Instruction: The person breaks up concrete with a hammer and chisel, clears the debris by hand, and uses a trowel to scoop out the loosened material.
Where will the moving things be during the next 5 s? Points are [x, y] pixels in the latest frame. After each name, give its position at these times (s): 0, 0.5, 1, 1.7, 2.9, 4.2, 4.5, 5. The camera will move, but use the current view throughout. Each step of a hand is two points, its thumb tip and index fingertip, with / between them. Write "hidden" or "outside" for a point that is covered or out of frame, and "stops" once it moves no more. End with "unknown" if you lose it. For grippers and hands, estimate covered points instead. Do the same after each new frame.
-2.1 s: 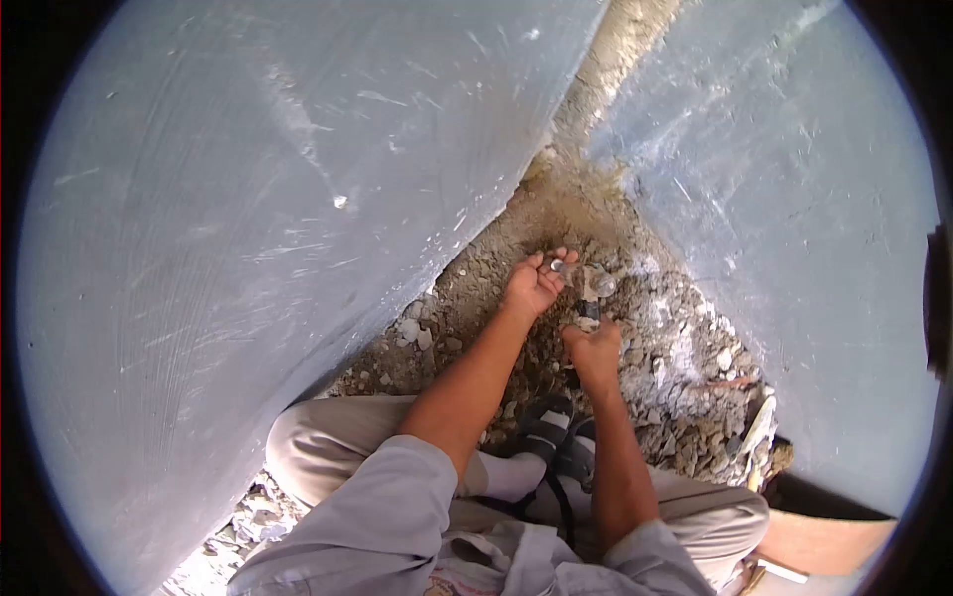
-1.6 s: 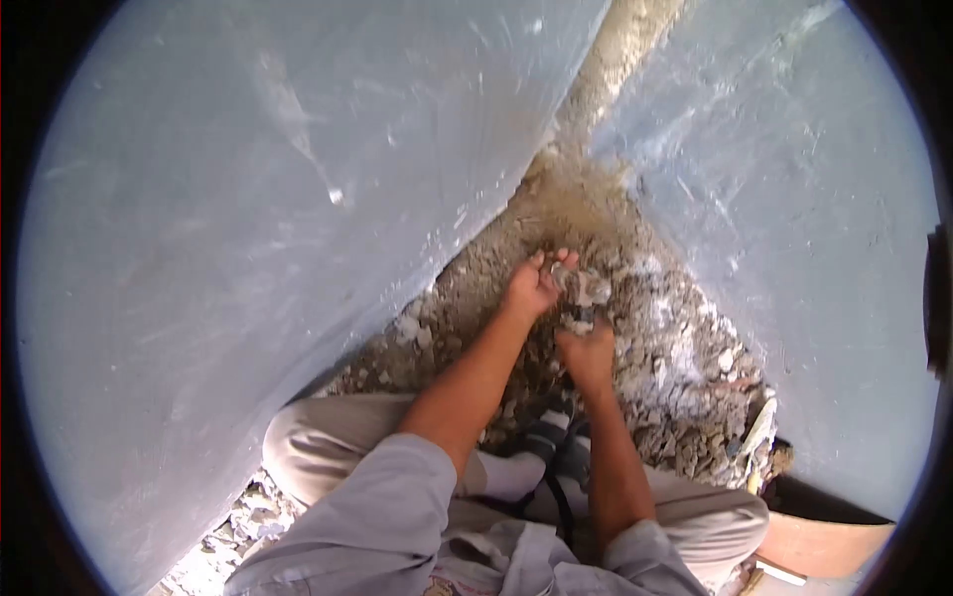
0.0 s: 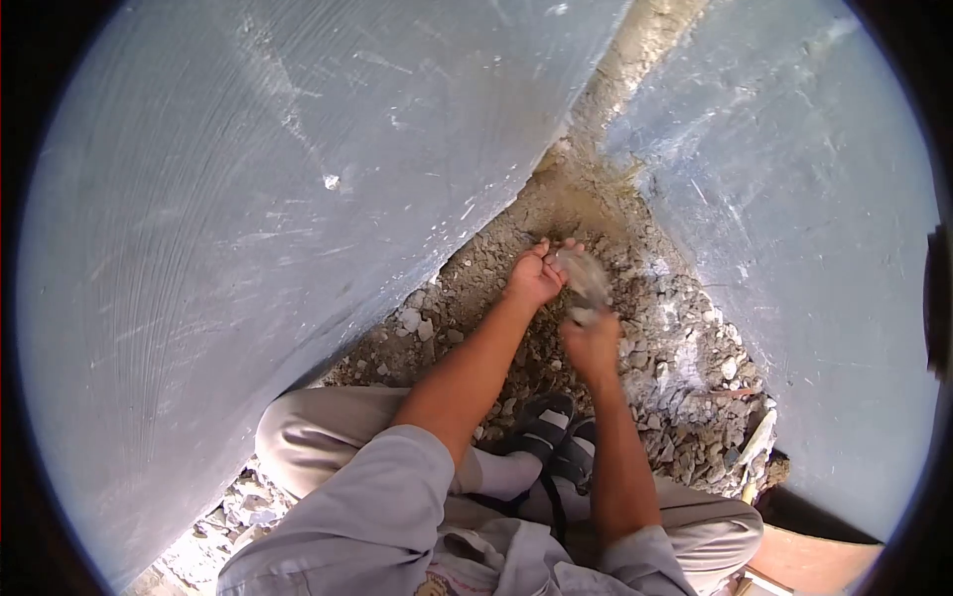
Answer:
ball-peen hammer with taped handle: [587, 298] [655, 353] [742, 405] [584, 303] [596, 298] [755, 339] [578, 297] [586, 299]
right hand: [579, 307]/[582, 310] [612, 307]/[615, 298] [704, 323]/[697, 322] [571, 321]/[575, 310] [570, 317]/[575, 310] [676, 300]/[687, 291] [558, 324]/[568, 316] [567, 307]/[575, 297]

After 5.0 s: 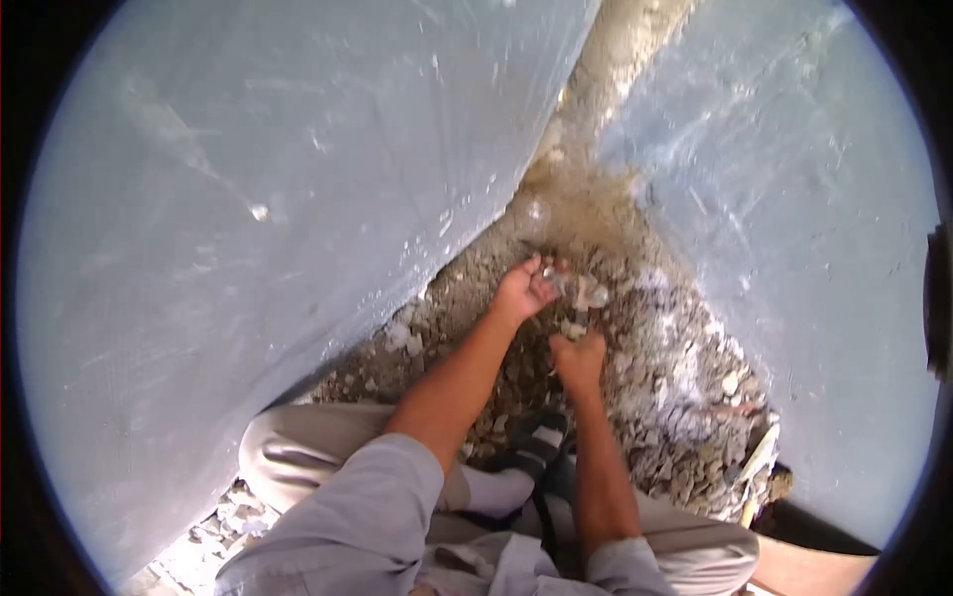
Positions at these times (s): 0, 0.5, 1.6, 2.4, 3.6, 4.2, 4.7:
ball-peen hammer with taped handle: [579, 314] [570, 310] [612, 348] [626, 347] stops
steel chisel: [545, 270] [539, 275] [528, 267] [425, 391] [441, 370] stops
left hand: [536, 252]/[548, 260] [534, 251]/[551, 261] [528, 284]/[517, 281] [392, 406]/[398, 390] [400, 393]/[407, 380] stops
right hand: [559, 322]/[568, 312] [561, 336]/[567, 327] [601, 366]/[613, 368] [572, 276]/[582, 261] [514, 241]/[523, 218] [543, 252]/[554, 240] [524, 243]/[536, 218]

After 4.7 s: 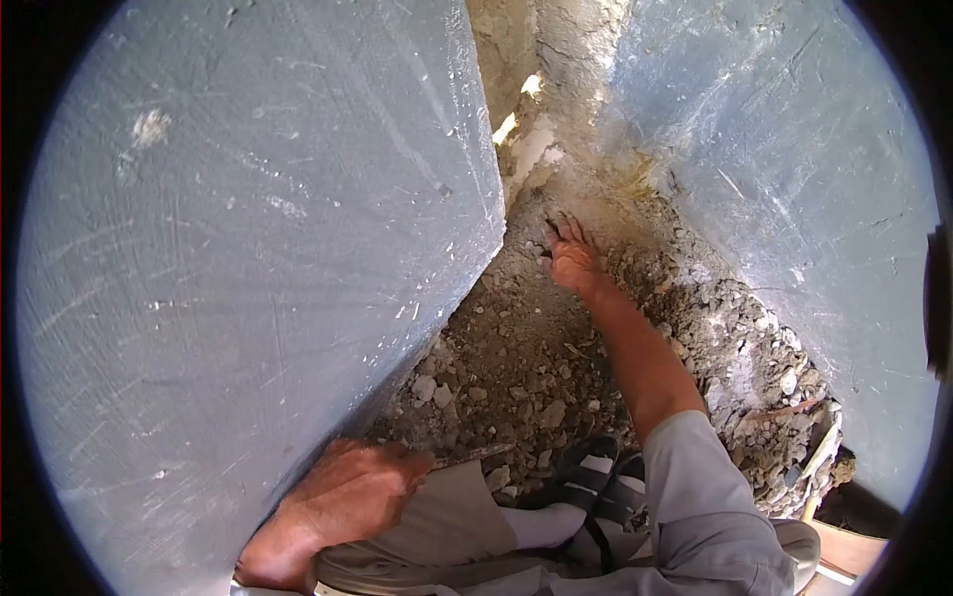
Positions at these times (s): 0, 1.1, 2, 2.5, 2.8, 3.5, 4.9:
steel chisel: [451, 459] [458, 457] [457, 475] [445, 455] [455, 483] [437, 485] [426, 506]
left hand: [411, 486]/[420, 471] [417, 491]/[429, 474] [421, 498]/[431, 482] [411, 476]/[418, 468] [423, 500]/[434, 489] [415, 501]/[420, 480] [394, 502]/[406, 490]
right hand: [543, 256]/[551, 225] [517, 247]/[521, 227] [492, 433]/[495, 432] [498, 287]/[504, 261] [464, 423]/[454, 405] [508, 379]/[513, 367] [524, 455]/[532, 416]

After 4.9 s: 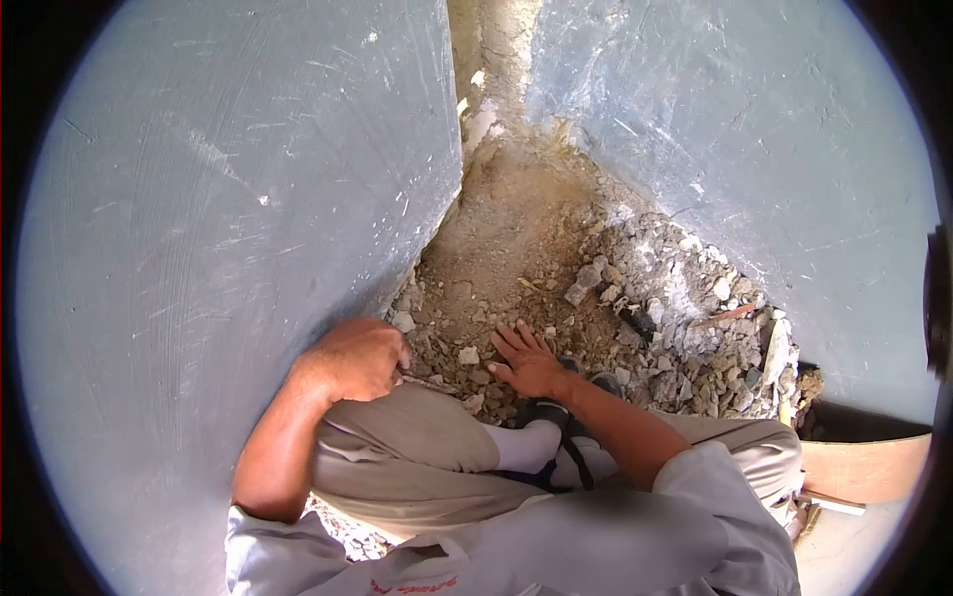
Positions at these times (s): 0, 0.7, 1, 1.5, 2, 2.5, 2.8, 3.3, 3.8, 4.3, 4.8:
ball-peen hammer with taped handle: [609, 295] [602, 295] [608, 293] [611, 233] [564, 255] [587, 259] [607, 216] [565, 219] [546, 237] [537, 239] [536, 241]
steel chisel: [414, 380] [411, 376] [424, 347] [477, 233] [495, 218] [497, 218] [504, 210] [496, 207] [486, 197] [498, 209] [497, 215]
left hand: [386, 375]/[396, 368] [388, 372]/[394, 359] [398, 355]/[399, 344] [475, 246]/[477, 246] [490, 207]/[496, 208] [492, 210]/[499, 209] [498, 200]/[505, 198] [487, 199]/[497, 196] [472, 193]/[479, 189] [485, 187]/[496, 189] [491, 201]/[505, 198]
right hand: [494, 367]/[497, 337] [602, 313]/[619, 288] [601, 306]/[608, 310] [588, 264]/[596, 260] [540, 266]/[549, 257] [549, 255]/[558, 238] [569, 236]/[587, 220] [542, 246]/[548, 239] [534, 268]/[538, 264] [527, 264]/[531, 257] [529, 266]/[534, 256]

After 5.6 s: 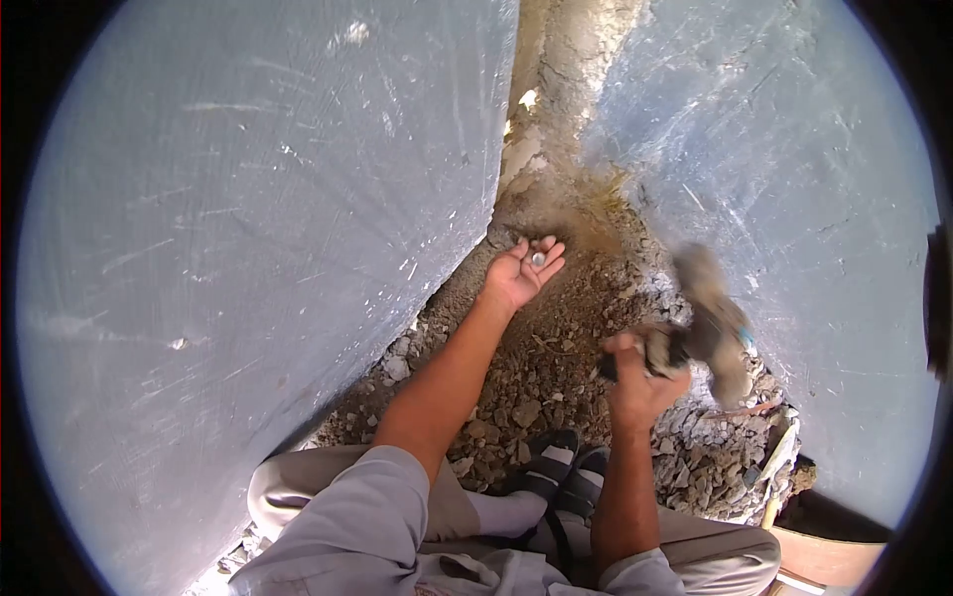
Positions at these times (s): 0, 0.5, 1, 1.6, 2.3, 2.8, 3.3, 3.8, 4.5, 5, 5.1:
ball-peen hammer with taped handle: [688, 340] [657, 291] [646, 302] [683, 305] [607, 284] [636, 305] [565, 297] [582, 308] [647, 362] [632, 323] [577, 279]
steel chisel: [530, 253] [535, 239] [519, 261] [540, 244] [546, 237] [546, 260] [532, 243] [516, 250] [542, 240] [550, 230] [542, 237]
left hand: [523, 242]/[537, 241] [530, 232]/[544, 231] [524, 269]/[531, 272] [533, 233]/[545, 234] [545, 223]/[554, 225] [547, 262]/[555, 264] [529, 237]/[545, 236] [513, 236]/[527, 237] [531, 227]/[548, 230] [542, 216]/[556, 220] [543, 219]/[556, 222]
right hand: [628, 336]/[642, 332] [611, 309]/[619, 301] [604, 321]/[614, 316] [636, 321]/[648, 314] [578, 298]/[584, 295] [607, 322]/[611, 319] [553, 327]/[564, 318] [564, 329]/[570, 324] [594, 332]/[610, 324] [583, 304]/[593, 297] [564, 304]/[572, 300]

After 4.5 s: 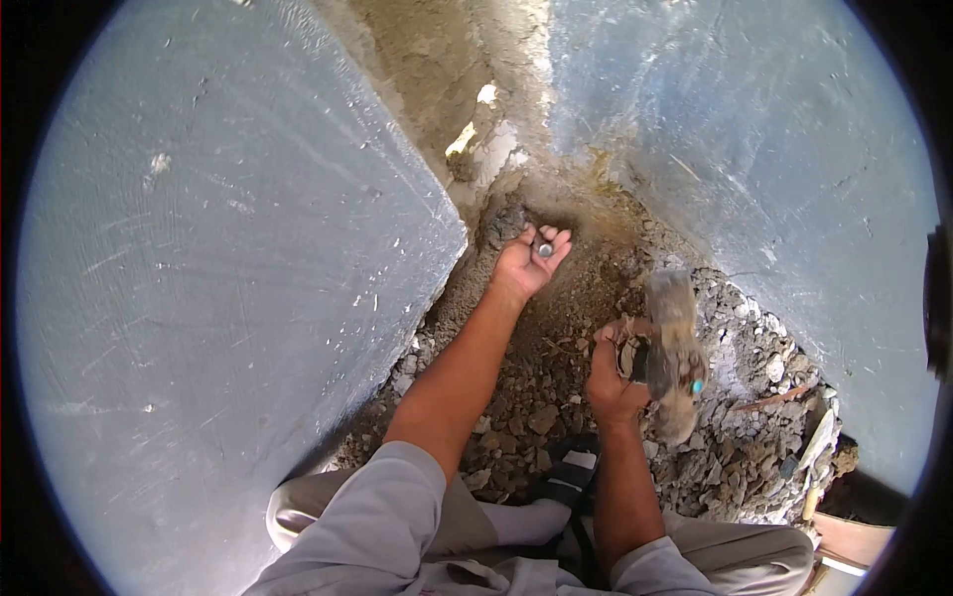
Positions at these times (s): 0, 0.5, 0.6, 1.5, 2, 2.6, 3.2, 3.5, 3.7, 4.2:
ball-peen hammer with taped handle: [655, 361] [639, 317] [577, 275] [618, 340] [584, 302] [639, 314] [580, 305] [755, 379] [577, 295] [577, 286]
steel chisel: [538, 238] [544, 226] [539, 234] [529, 257] [534, 246] [524, 277] [527, 256] [526, 249] [525, 250] [524, 237]
left hand: [524, 226]/[542, 227] [534, 213]/[548, 215] [537, 215]/[550, 217] [521, 244]/[536, 244] [528, 237]/[547, 237] [523, 277]/[530, 278] [514, 244]/[532, 240] [516, 238]/[530, 238] stops
right hand: [593, 334]/[610, 323] [582, 303]/[593, 294] [566, 304]/[575, 298] [587, 334]/[597, 324] [564, 321]/[576, 303] [609, 343]/[618, 338] [574, 335]/[583, 325] [662, 331]/[676, 317] [557, 331]/[563, 326] [569, 320]/[575, 314]

